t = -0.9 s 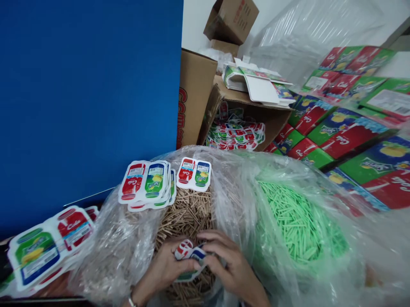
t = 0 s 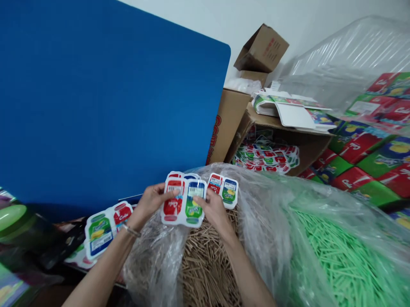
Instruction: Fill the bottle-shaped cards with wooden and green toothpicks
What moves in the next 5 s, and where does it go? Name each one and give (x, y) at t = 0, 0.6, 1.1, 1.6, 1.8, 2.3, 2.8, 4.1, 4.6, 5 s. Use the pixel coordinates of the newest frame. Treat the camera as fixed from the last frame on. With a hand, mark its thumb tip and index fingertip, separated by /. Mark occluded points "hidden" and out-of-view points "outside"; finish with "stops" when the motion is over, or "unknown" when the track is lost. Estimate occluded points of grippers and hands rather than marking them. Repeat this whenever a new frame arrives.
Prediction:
red and green bottle-shaped card: (184, 202) (182, 188) stops
red and green bottle-shaped card: (222, 189) (222, 189) (222, 189) (231, 182) (236, 178) (207, 291) (173, 257) (168, 270) (232, 279) (231, 267)
left hand: (181, 191)/(179, 191) (186, 173)/(186, 164) (218, 178)/(215, 174) unknown
right hand: (194, 194)/(193, 192) (212, 187)/(210, 183) (227, 248)/(218, 240) (242, 255)/(233, 245) (250, 254)/(245, 240) (225, 287)/(216, 280) (227, 286)/(217, 274) (225, 274)/(220, 278) (222, 271)/(219, 258) unknown

